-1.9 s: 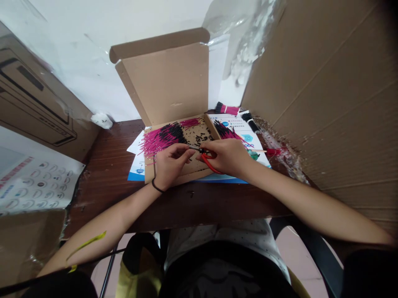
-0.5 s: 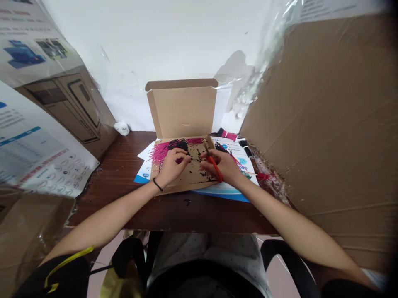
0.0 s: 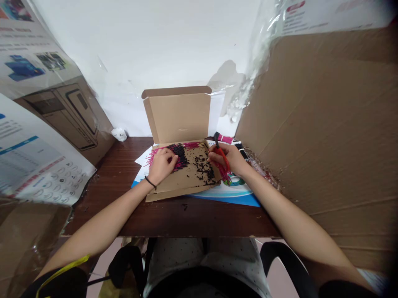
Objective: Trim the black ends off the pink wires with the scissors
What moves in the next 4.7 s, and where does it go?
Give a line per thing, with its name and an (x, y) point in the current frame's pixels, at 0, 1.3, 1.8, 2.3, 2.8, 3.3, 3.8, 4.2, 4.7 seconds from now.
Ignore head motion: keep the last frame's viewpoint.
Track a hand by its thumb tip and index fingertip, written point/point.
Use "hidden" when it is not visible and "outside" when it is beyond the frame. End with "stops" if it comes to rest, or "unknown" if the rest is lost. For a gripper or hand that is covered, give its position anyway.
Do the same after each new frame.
red-handled scissors: (221, 155) (223, 154) (225, 162) (218, 164) (213, 165) (210, 166) (203, 173) (202, 174) (203, 178)
pink wire with black end: hidden hidden hidden hidden hidden (179, 157) (190, 161) (191, 164) (191, 167)
left hand: (177, 155)/(175, 161) (176, 161)/(177, 162) (178, 160)/(179, 161) (183, 164)/(183, 163) (182, 160)/(180, 162) (182, 157)/(182, 161) (189, 162)/(189, 165) (189, 165)/(190, 168) (190, 165)/(192, 171)
right hand: (207, 153)/(210, 154) (213, 151)/(220, 154) (215, 148)/(211, 162) (205, 160)/(209, 167) (204, 161)/(210, 165) (201, 162)/(205, 161) (194, 170)/(197, 164) (193, 172)/(199, 170) (193, 173)/(200, 170)

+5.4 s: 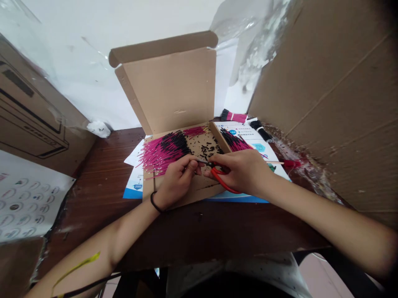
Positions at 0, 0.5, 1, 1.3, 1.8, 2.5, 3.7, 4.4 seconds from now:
red-handled scissors: (218, 172) (218, 170) (216, 172) (218, 171) (215, 172) (221, 166) (232, 139) (229, 148)
left hand: (198, 160)/(201, 169) (199, 160)/(201, 166) (201, 162)/(201, 168) (197, 159)/(198, 161) (201, 161)/(197, 161) (201, 162)/(194, 159) (168, 143)/(170, 147) (178, 151)/(181, 152)
right hand: (206, 170)/(212, 164) (206, 167)/(214, 163) (203, 168)/(216, 166) (203, 169)/(211, 165) (203, 170)/(207, 162) (205, 163)/(205, 152) (233, 138)/(230, 134) (228, 145)/(222, 141)

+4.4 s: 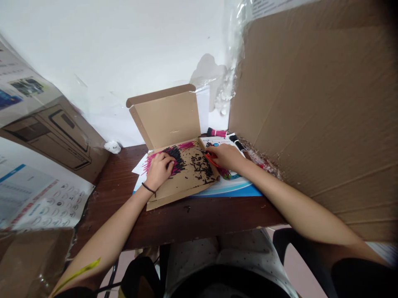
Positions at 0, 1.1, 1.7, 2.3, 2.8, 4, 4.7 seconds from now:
red-handled scissors: (211, 157) (210, 158) (205, 160) (200, 170) (198, 173) stops
left hand: (173, 162)/(176, 162) (166, 157)/(168, 159) (185, 165)/(187, 166) (186, 165)/(188, 167) (186, 166)/(187, 167) (188, 167)/(185, 167) (188, 168)/(185, 167)
right hand: (209, 155)/(206, 152) (211, 156)/(206, 153) (202, 157)/(197, 148) (194, 169)/(190, 161) (191, 173)/(193, 166) (190, 171)/(193, 167) (191, 174)/(191, 169)

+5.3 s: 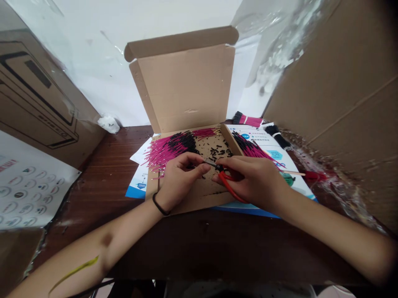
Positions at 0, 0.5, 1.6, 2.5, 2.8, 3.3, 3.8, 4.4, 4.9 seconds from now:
red-handled scissors: (225, 177) (229, 171) (235, 177) (247, 145) (245, 151) (230, 173) (225, 172) stops
pink wire with black end: hidden hidden hidden hidden (183, 162) (212, 158) (209, 158) (206, 160) (209, 163)
left hand: (211, 165)/(204, 162) (210, 161)/(206, 162) (217, 170)/(211, 169) (184, 176)/(182, 177) (186, 171)/(182, 174) (216, 166)/(208, 166) (209, 159)/(205, 164) (209, 160)/(206, 164) (211, 165)/(208, 170)
right hand: (215, 176)/(215, 165) (219, 168)/(220, 162) (215, 185)/(209, 169) (248, 143)/(244, 143) (245, 147)/(238, 142) (222, 170)/(217, 163) (215, 171)/(213, 166) stops

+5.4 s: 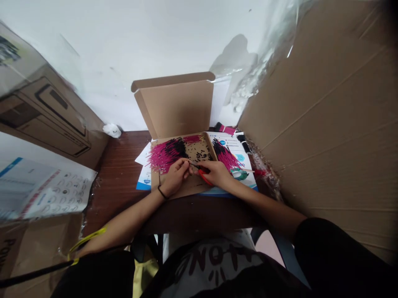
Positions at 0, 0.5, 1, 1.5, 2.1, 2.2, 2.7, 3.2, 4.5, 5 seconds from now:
red-handled scissors: (203, 172) (201, 166) (202, 167) (205, 168) (205, 168) (201, 172) (218, 156) (215, 159) (209, 169) (208, 170)
left hand: (190, 160)/(191, 162) (195, 164)/(192, 165) (196, 164)/(193, 164) (195, 163)/(193, 164) (193, 164)/(193, 163) (194, 167)/(194, 165) (180, 159)/(181, 160) (178, 168)/(179, 171) (198, 161)/(197, 162) (200, 162)/(197, 163)
right hand: (195, 171)/(193, 164) (195, 166)/(196, 161) (197, 166)/(196, 162) (201, 166)/(200, 160) (202, 166)/(199, 160) (198, 171)/(193, 161) (220, 154)/(216, 149) (216, 157)/(214, 151) (202, 167)/(203, 158) (202, 169)/(201, 159)

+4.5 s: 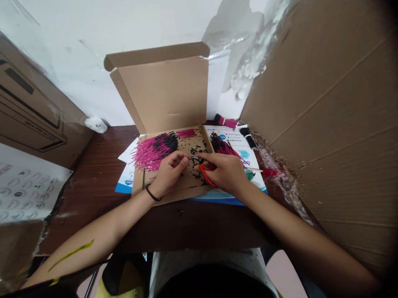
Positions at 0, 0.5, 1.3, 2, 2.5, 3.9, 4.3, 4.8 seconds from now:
right hand: (195, 166)/(196, 155) (194, 169)/(195, 157) (194, 169)/(196, 159) (195, 167)/(198, 159) (197, 169)/(201, 164) (196, 170)/(196, 163) (195, 166)/(198, 157) (195, 166)/(198, 158)

